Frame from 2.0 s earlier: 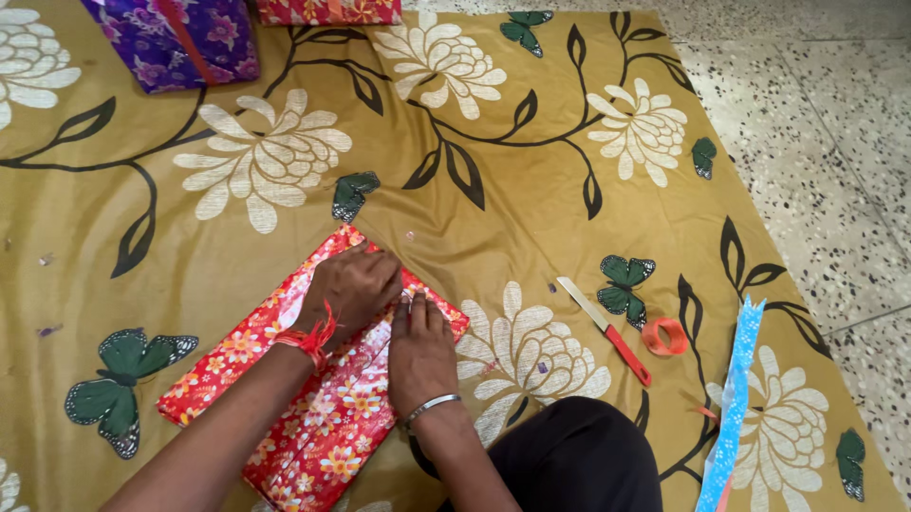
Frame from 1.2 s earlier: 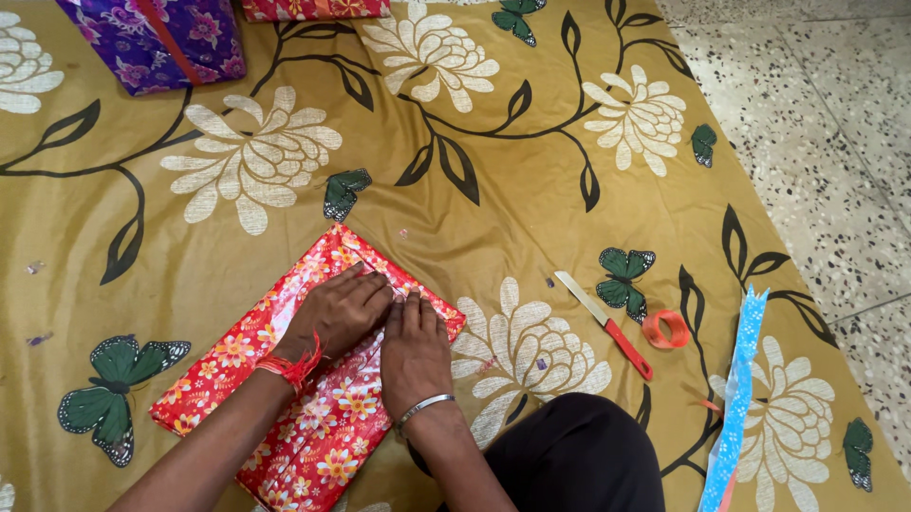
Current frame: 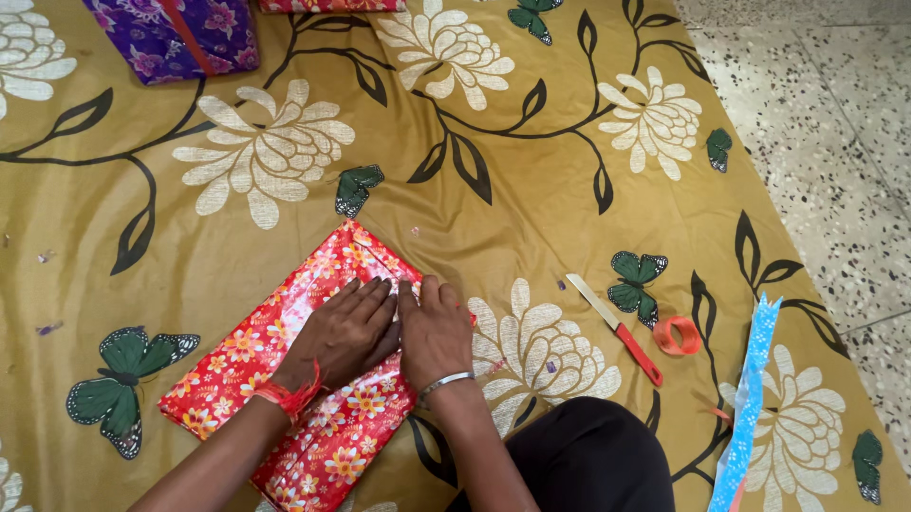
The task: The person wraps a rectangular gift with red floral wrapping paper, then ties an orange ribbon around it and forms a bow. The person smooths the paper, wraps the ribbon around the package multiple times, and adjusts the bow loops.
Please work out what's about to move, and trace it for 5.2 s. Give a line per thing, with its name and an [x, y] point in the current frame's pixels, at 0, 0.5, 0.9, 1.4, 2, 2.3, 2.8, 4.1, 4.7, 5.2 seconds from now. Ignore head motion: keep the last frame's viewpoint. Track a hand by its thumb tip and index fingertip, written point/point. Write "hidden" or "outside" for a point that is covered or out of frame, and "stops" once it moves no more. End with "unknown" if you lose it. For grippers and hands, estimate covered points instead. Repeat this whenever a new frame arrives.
flat gift in red floral paper: [319, 367] [316, 365] [315, 371] [320, 365] [333, 354] [343, 357] [346, 369] [284, 342] stops
left hand: [395, 332]/[387, 300] [415, 352]/[397, 278] [410, 364]/[393, 287] [406, 375]/[389, 295] [287, 379]/[278, 344] [222, 369]/[203, 339] [235, 396]/[234, 395] [292, 298]/[252, 244] [367, 272]/[347, 211] [331, 289]/[325, 228]
right hand: [412, 324]/[405, 279] [425, 330]/[410, 287] [429, 326]/[409, 293] [402, 314]/[400, 276] [415, 341]/[407, 304] [417, 396]/[442, 363] [426, 372]/[427, 341] [323, 369]/[326, 313] [324, 377]/[329, 315] [325, 381]/[328, 312]

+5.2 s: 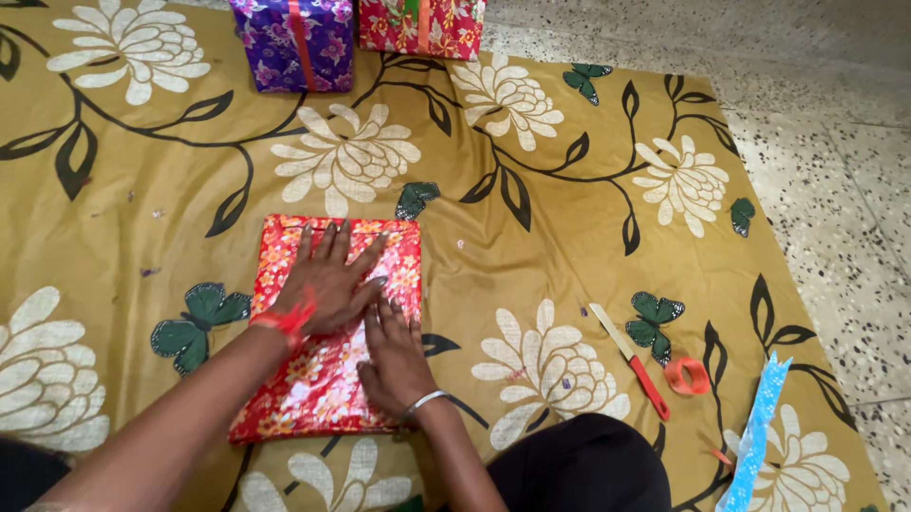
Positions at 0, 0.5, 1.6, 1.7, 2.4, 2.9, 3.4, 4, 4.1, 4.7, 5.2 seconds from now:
flat gift in red floral paper: [332, 323] [343, 312] [346, 320] [347, 317] [339, 316] [348, 311] [355, 305] [375, 309] [360, 299] stops
orange ribbon: [688, 375] [688, 375] [688, 375] [688, 375] [688, 375] [688, 375] [688, 375] [688, 375] [688, 375] [621, 311] [393, 429]
left hand: [382, 283]/[384, 231] [325, 395]/[328, 342] [239, 377]/[243, 368] [261, 385]/[256, 375] [256, 372]/[265, 365] [274, 373]/[280, 355] [291, 372]/[292, 342] [328, 361]/[307, 320] [374, 341]/[357, 300] [559, 344]/[561, 313] [376, 436]/[384, 407]
right hand: [363, 366]/[373, 306] [349, 403]/[346, 343] [432, 379]/[443, 354] [426, 382]/[434, 356] [410, 367]/[402, 360] [415, 369]/[410, 356] [424, 367]/[442, 337] [524, 338]/[545, 316] [580, 321]/[603, 303] [599, 317]/[597, 305] [420, 428]/[415, 384]

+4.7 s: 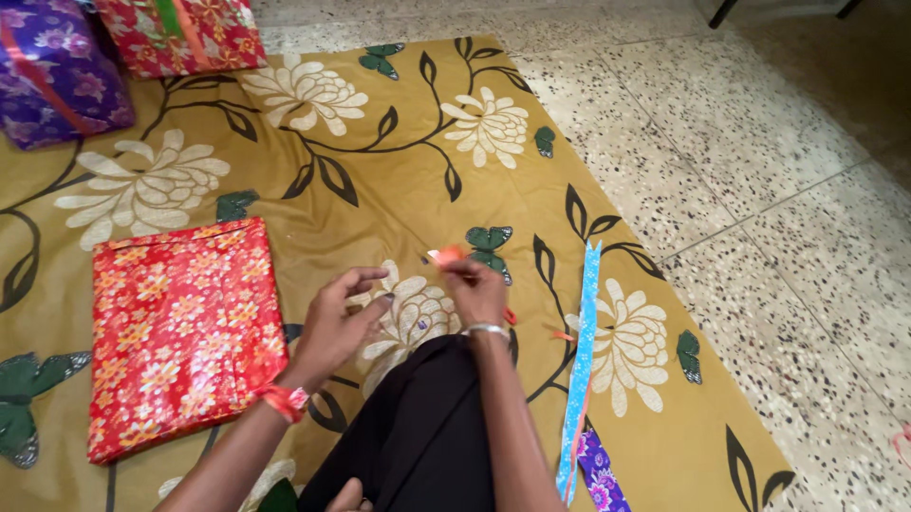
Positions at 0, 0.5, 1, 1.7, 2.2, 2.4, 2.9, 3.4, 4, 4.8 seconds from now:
orange ribbon: [448, 257] [193, 411] [155, 442] [146, 424] [137, 421] [152, 411] [139, 407] [97, 423] [95, 407] [127, 442]
left hand: [388, 302]/[386, 273] [211, 443]/[221, 413] [164, 470]/[185, 440] [148, 430]/[186, 412] [147, 433]/[182, 423] [163, 431]/[199, 419] [154, 437]/[177, 408] [22, 411]/[68, 389] [29, 405]/[48, 394] [116, 449]/[125, 432]
right hand: [446, 271]/[444, 261] [240, 417]/[233, 378] [190, 455]/[191, 425] [187, 444]/[196, 432] [182, 456]/[187, 438] [177, 465]/[181, 444] [190, 458]/[190, 445] [239, 433]/[226, 435] [262, 403]/[249, 402] [231, 404]/[229, 382]

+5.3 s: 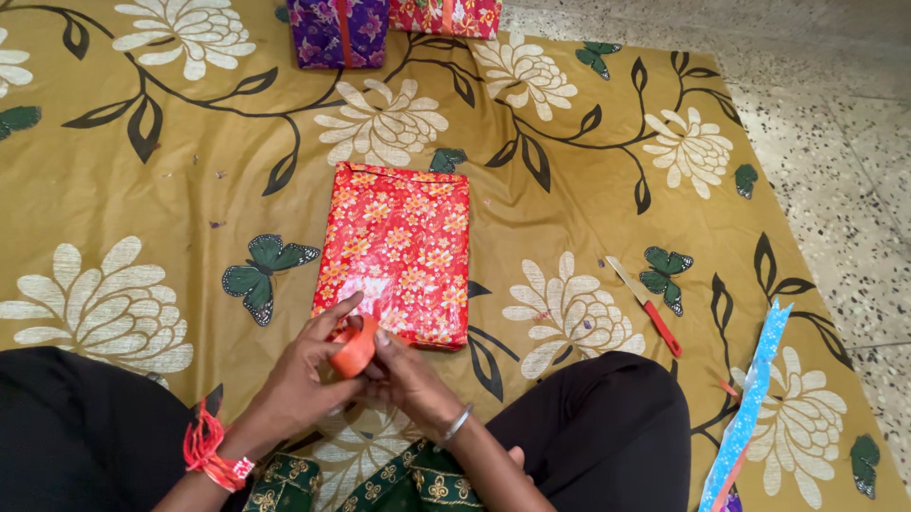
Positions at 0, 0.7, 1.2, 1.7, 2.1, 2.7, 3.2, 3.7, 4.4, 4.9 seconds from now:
orange ribbon: [356, 348] [475, 278] [449, 275] [421, 312] [481, 288] [452, 263] [453, 264] stops
left hand: [360, 385]/[373, 358] [314, 334]/[321, 314] [341, 338]/[349, 324] [356, 373]/[359, 360] [350, 358]/[358, 360] [362, 360]/[368, 366] [369, 363]/[367, 370] [372, 356]/[374, 362] stops
right hand: [383, 334]/[355, 343] [630, 260]/[622, 258] [352, 368]/[351, 342] [407, 321]/[405, 325] [593, 258]/[586, 258] [380, 370]/[396, 384] [536, 391]/[552, 388] [394, 393]/[411, 391] [492, 445]/[490, 424] [518, 447]/[481, 434]

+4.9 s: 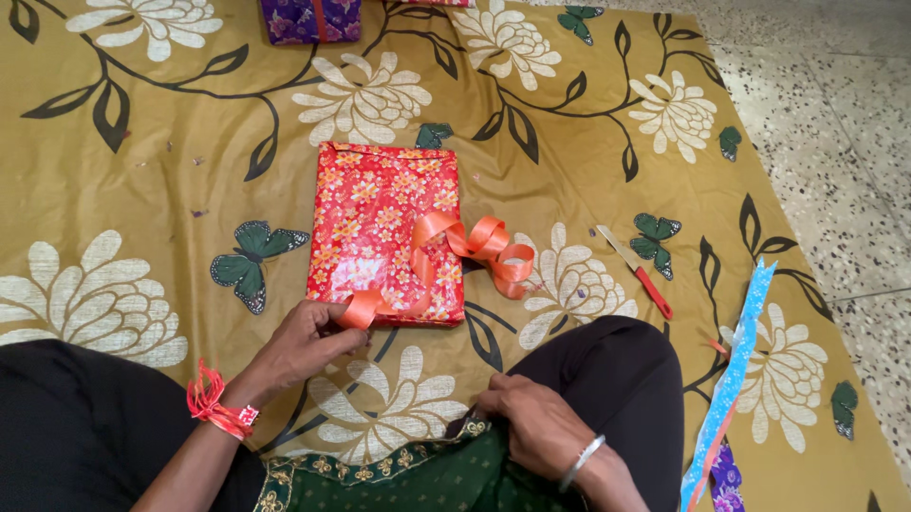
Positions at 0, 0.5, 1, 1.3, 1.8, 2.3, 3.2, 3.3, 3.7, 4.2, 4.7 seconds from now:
orange ribbon: [447, 239] [445, 239] [535, 249] [528, 246] [455, 274] [354, 247] [366, 257] [358, 266] [350, 277] [378, 261] [375, 250]
left hand: [363, 336]/[366, 341] [368, 354]/[378, 372] [278, 312]/[281, 330] [311, 304]/[321, 303] [374, 348]/[379, 307] [206, 233]/[225, 216] [206, 203]/[251, 206] [213, 208]/[255, 205] [288, 304]/[314, 304] [205, 260]/[233, 284] [226, 237]/[270, 271]
right hand: [515, 421]/[477, 410] [382, 336]/[365, 333] [616, 244]/[609, 243] [529, 246]/[516, 248] [379, 330]/[371, 329] [386, 357]/[382, 358] [490, 280]/[498, 262] [399, 318]/[393, 314] [340, 282]/[311, 291] [462, 233]/[446, 236] [457, 242]/[450, 245]

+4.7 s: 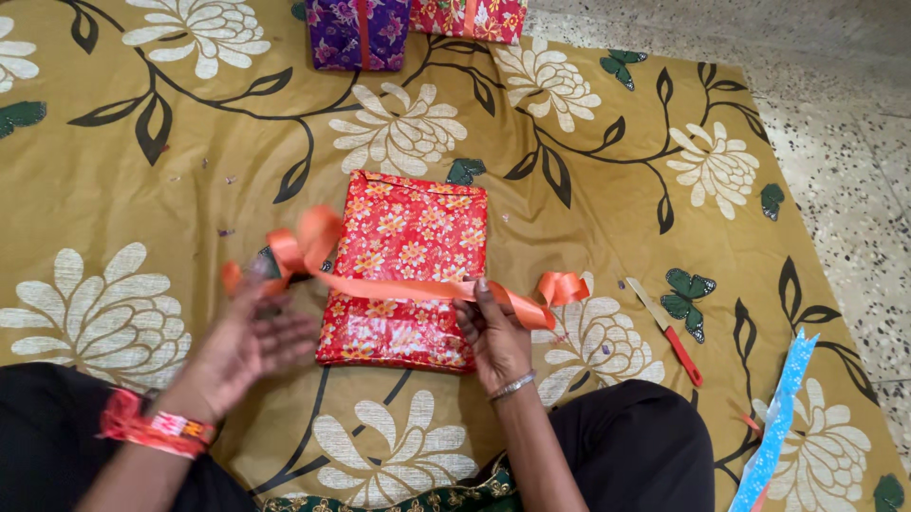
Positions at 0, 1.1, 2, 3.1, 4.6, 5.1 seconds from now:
orange ribbon: [399, 289] [371, 297] [351, 290] [369, 295] [393, 293] [395, 283]
left hand: [253, 270]/[293, 303] [233, 254]/[272, 248] [382, 316]/[392, 303] [329, 286]/[342, 289] [336, 281]/[346, 289] [337, 265]/[339, 271]
right hand: [483, 287]/[475, 288] [465, 294]/[456, 294] [475, 295]/[465, 300] [516, 304]/[512, 299] [473, 295]/[472, 318] [472, 301]/[470, 304]

